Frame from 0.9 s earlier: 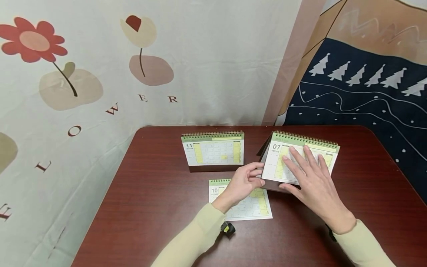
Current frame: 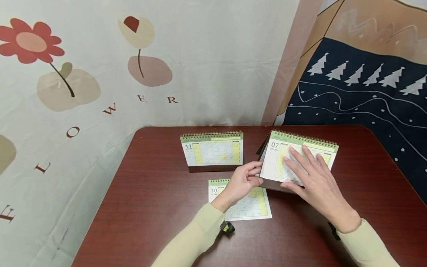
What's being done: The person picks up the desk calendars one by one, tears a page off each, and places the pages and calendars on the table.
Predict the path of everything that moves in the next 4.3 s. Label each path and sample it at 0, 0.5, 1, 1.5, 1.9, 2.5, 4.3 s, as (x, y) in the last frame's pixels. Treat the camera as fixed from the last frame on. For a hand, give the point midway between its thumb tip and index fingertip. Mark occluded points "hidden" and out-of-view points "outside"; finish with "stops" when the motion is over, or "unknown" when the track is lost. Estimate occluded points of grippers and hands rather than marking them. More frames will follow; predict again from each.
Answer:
calendar page marked 07: (299, 159) (299, 158) (299, 157) (299, 156) (301, 155) (300, 151) (302, 142)
right hand: (279, 172) (281, 173) (284, 174) (287, 174) (291, 173) (294, 173) (322, 140)

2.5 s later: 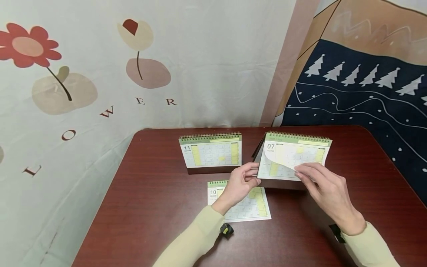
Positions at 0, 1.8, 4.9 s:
calendar page marked 07: (297, 152) (299, 143) hidden
right hand: (292, 174) (319, 140) unknown

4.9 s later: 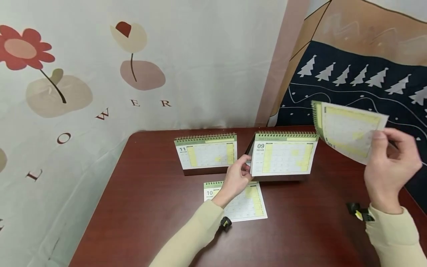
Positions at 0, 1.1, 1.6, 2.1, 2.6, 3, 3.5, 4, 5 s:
spiral-bound desk calendar: (284, 156) (282, 152) (282, 150) (282, 150) (282, 150) (282, 150) (282, 150) (283, 150) (286, 148)
calendar page marked 07: hidden (307, 160) (307, 172) (298, 183) (298, 189) (297, 194) (295, 197) stops
left hand: (247, 169) (247, 166) (247, 165) (249, 165) (248, 164) (248, 164) (249, 164) (249, 164) (250, 159)

